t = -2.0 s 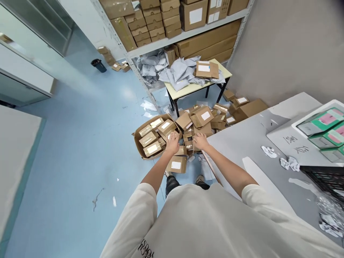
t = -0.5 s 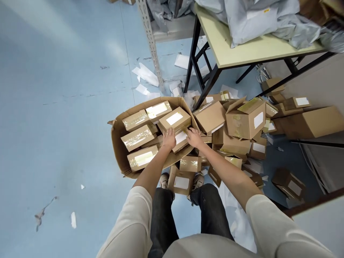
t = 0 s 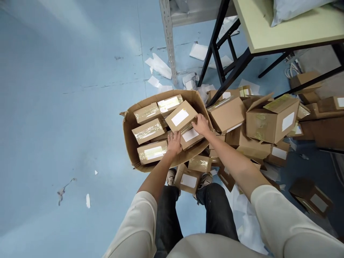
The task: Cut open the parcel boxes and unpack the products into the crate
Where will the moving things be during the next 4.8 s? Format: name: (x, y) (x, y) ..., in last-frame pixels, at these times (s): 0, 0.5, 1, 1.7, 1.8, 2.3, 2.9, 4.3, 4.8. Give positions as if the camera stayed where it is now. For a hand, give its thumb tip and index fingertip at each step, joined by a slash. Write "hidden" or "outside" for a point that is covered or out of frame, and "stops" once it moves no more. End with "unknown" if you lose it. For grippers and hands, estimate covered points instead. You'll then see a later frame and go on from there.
brown cardboard parcel with white label: (181, 117) (183, 126) (206, 123) outside outside outside outside stops
left hand: (179, 144)/(180, 132) (180, 142)/(175, 129) (194, 159)/(197, 128) unknown
right hand: (193, 122)/(195, 117) (194, 126)/(200, 122) (242, 145)/(255, 131) unknown

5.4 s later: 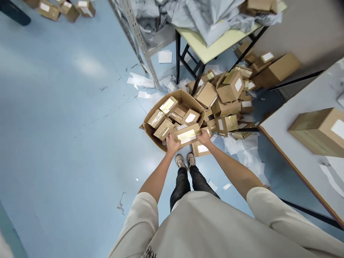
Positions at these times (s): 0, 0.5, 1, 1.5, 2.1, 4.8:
brown cardboard parcel with two white labels: (188, 135) (229, 120) (299, 118) (315, 119) (310, 116) (310, 116)
taped brown cardboard parcel with white label: (163, 129) (163, 129) (163, 129) (163, 129) (163, 129) (178, 121)
left hand: (179, 141)/(173, 133) (220, 126)/(219, 111) (300, 128)/(309, 111) (311, 134)/(314, 120) (246, 128)/(248, 117) (175, 132)/(172, 126)
right hand: (198, 135)/(198, 132) (248, 127)/(253, 121) (324, 140)/(329, 133) (339, 144)/outside (269, 129)/(267, 121) (189, 123)/(190, 115)

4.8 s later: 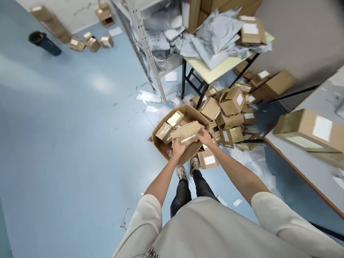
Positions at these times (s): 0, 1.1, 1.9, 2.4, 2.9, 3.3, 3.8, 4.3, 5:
brown cardboard parcel with white label: (332, 140) (332, 140) (332, 140) (332, 140) (332, 140) (332, 140) (332, 140) outside outside
brown cardboard parcel with two white labels: (306, 130) (306, 130) (306, 130) (306, 130) (306, 130) (306, 130) (306, 130) (315, 128) (308, 129)
taped brown cardboard parcel with white label: (187, 133) outside outside outside outside outside outside outside outside
left hand: (185, 144)/(182, 139) outside outside outside outside outside outside outside (332, 142)/(341, 128)
right hand: (197, 135)/(198, 128) outside outside outside unknown

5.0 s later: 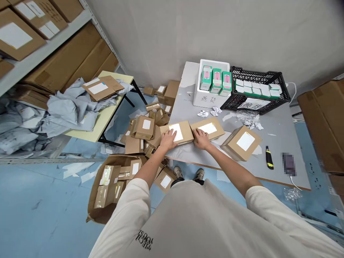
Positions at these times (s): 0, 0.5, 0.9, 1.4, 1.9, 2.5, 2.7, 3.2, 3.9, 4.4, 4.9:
brown cardboard parcel with white label: (207, 130) (215, 128) (214, 129) (214, 129) (217, 128) (211, 130) (206, 130) (198, 129) stops
left hand: (178, 144)/(178, 132) (185, 134)/(179, 127) (177, 138)/(175, 128) (180, 138)/(180, 128) (207, 139)/(209, 132) (206, 143)/(205, 136) (200, 143)/(202, 137) (192, 144)/(193, 137) (218, 143)/(220, 137) (241, 145)/(241, 141) (239, 149)/(239, 139)
right hand: (196, 142)/(193, 131) (205, 143)/(203, 133) (185, 142)/(183, 134) (190, 136)/(188, 130) (219, 140)/(218, 134) (216, 142)/(215, 135) (212, 142)/(211, 135) (205, 141)/(203, 133) (237, 141)/(236, 135) (258, 149)/(256, 145) (252, 147)/(251, 143)

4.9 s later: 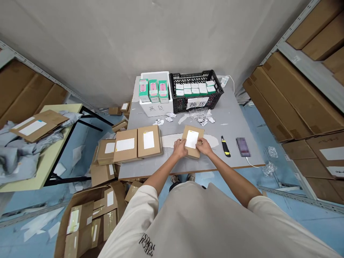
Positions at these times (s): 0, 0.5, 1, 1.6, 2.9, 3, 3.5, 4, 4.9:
taped brown cardboard parcel with white label: (192, 140) (198, 142) (196, 142) (199, 140) (200, 139) (201, 140) (200, 141) (202, 144) (200, 142)
left hand: (186, 150)/(186, 140) (192, 156)/(192, 144) (195, 155)/(194, 142) (193, 144)/(189, 135) (193, 135)/(188, 135) (193, 138)/(188, 138) (193, 140)/(189, 134) (195, 144)/(191, 134) (193, 146)/(189, 144)
right hand: (197, 145)/(198, 141) (204, 145)/(204, 139) (206, 137)/(206, 128) (216, 140)/(217, 136) (219, 134)/(220, 133) (217, 137)/(220, 137) (216, 138)/(218, 132) (218, 142)/(217, 133) (216, 143)/(219, 142)

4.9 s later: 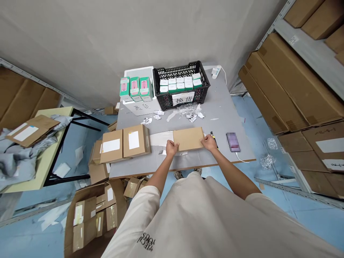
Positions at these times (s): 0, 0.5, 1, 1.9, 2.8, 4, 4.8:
taped brown cardboard parcel with white label: (189, 139) (188, 138) (191, 135) (192, 136) (178, 137) (188, 135) (173, 138)
left hand: (178, 144)/(174, 143) (179, 144)/(173, 135) (181, 135)/(173, 129) (180, 139)/(176, 137) (179, 140)/(178, 132) (188, 141)/(192, 134) (161, 145)/(158, 138)
right hand: (202, 140)/(205, 140) (201, 141)/(203, 129) unknown

